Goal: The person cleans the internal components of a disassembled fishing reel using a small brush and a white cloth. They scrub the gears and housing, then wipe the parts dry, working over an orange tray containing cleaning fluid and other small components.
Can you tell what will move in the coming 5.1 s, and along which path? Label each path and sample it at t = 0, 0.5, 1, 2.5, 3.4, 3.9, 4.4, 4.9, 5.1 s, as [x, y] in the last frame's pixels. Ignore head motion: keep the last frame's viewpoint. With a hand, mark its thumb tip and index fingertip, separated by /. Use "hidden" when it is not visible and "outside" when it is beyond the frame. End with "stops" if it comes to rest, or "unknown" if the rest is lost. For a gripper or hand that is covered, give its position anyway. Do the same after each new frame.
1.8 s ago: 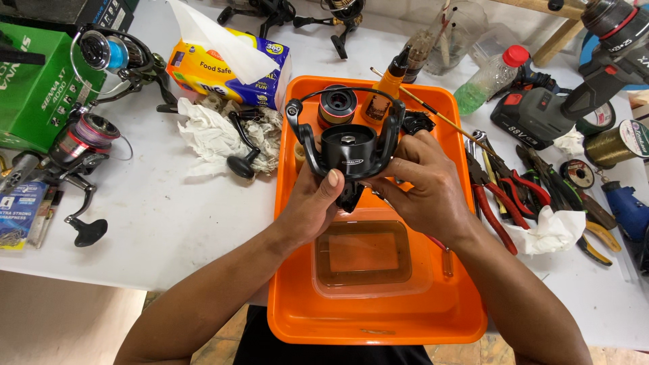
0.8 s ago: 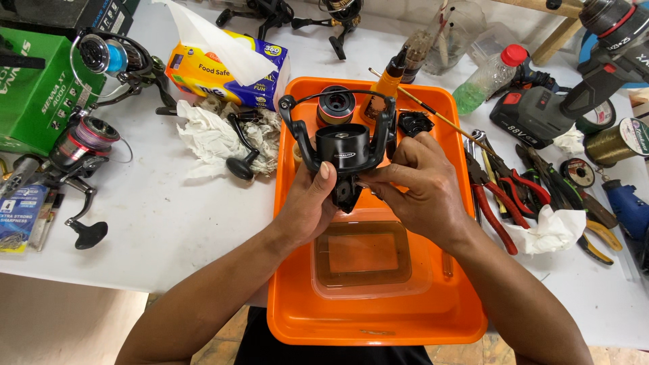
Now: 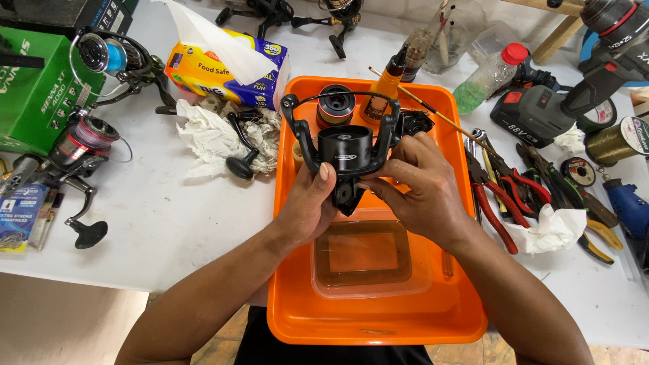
black spinning reel body with open gear housing: [345, 158] [343, 157] [344, 158] [333, 143] [271, 112] [286, 115] [291, 115] [306, 126] [311, 131]
left hand: [332, 166]/[349, 144] [360, 180]/[351, 137] [357, 190]/[344, 130] [347, 170]/[351, 133] [275, 129]/[299, 103] [289, 141]/[310, 108] [290, 145]/[309, 110] [305, 155]/[324, 117] [307, 160]/[333, 127]
right hand: [361, 181]/[365, 178] [362, 181]/[403, 153] [358, 188]/[409, 100] [455, 134]/[456, 138] [429, 162]/[434, 165] [513, 175]/[503, 174] [510, 198]/[494, 194] [470, 232]/[468, 229] [455, 227]/[468, 243]

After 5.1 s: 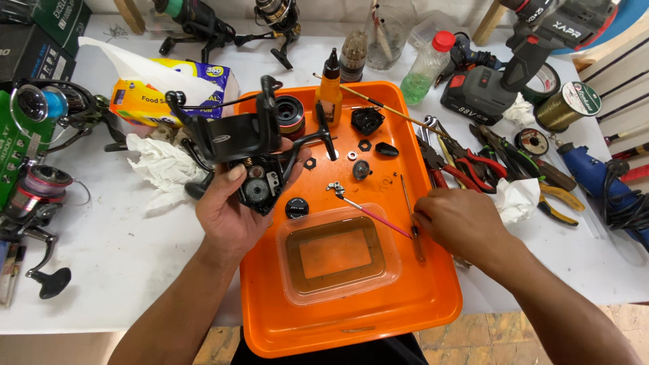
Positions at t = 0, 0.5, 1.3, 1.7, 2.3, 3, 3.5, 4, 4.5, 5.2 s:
black spinning reel body with open gear housing: [243, 147] [255, 156] [258, 158] [262, 155] [259, 157] [264, 163] [271, 165] [281, 169] stops
thin screwdriver with translucent handle: [412, 220] [410, 218] [412, 213] [428, 172] [339, 202] [333, 200] [334, 200] [336, 200] [336, 195] [331, 191]
left hand: [243, 175]/[267, 139] [261, 188]/[274, 144] [263, 192]/[277, 146] [274, 192]/[271, 140] [282, 194]/[290, 150] [288, 192]/[288, 147] [294, 194]/[288, 148] [300, 203]/[274, 142] [290, 211]/[277, 142] [286, 212]/[276, 141]
right hand: [419, 215]/[434, 228] [415, 212]/[425, 213] [415, 200]/[415, 199] [421, 175]/[431, 173] [348, 210]/[342, 200] [350, 211]/[339, 202] [363, 206]/[345, 200] [376, 210]/[350, 199] [371, 209]/[353, 208] [343, 201]/[352, 204]

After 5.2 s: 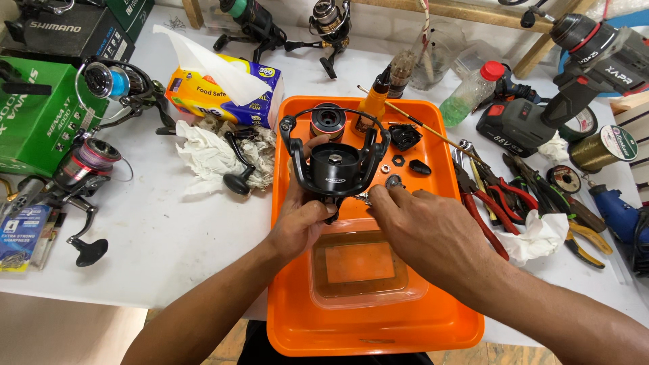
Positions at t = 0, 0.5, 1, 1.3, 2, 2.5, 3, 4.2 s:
black spinning reel body with open gear housing: [334, 172] [334, 173] [332, 170] [317, 165] [309, 157] [310, 157] [310, 161] [334, 175]
thin screwdriver with translucent handle: [374, 201] [373, 200] [371, 199] [418, 183] [435, 188] [429, 187] [437, 170] [374, 210]
left hand: [330, 215]/[330, 146] [332, 214]/[330, 146] [334, 212]/[324, 141] [323, 199]/[317, 136] [314, 197]/[311, 138] [314, 198]/[316, 140] [315, 203]/[319, 139] [334, 215]/[338, 161]
right hand: [383, 212]/[392, 216] [399, 214]/[387, 212] [392, 213]/[388, 211] [416, 188]/[420, 185] [440, 199]/[433, 193] [433, 191]/[429, 191] [429, 181]/[434, 175] [359, 202]/[355, 203]

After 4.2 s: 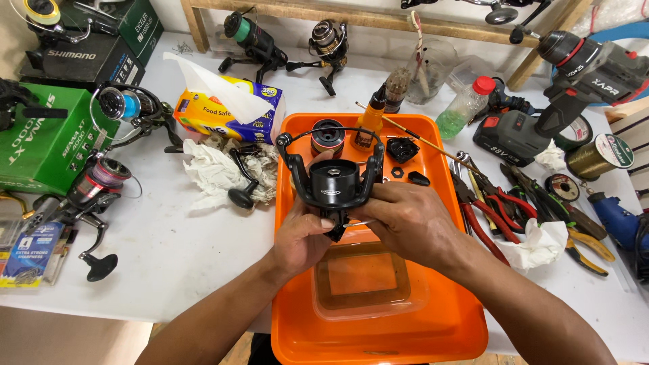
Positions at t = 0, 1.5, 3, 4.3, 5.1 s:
black spinning reel body with open gear housing: [334, 189] [337, 188] [319, 181] [323, 182] [325, 184]
left hand: [334, 227]/[337, 175] [333, 225]/[344, 168] [317, 217]/[334, 169] [323, 218]/[336, 170] [327, 219]/[324, 160]
right hand: [358, 214]/[355, 215] [361, 216]/[355, 223] [400, 220]/[373, 211] [392, 216]/[379, 216] [396, 224]/[373, 214]

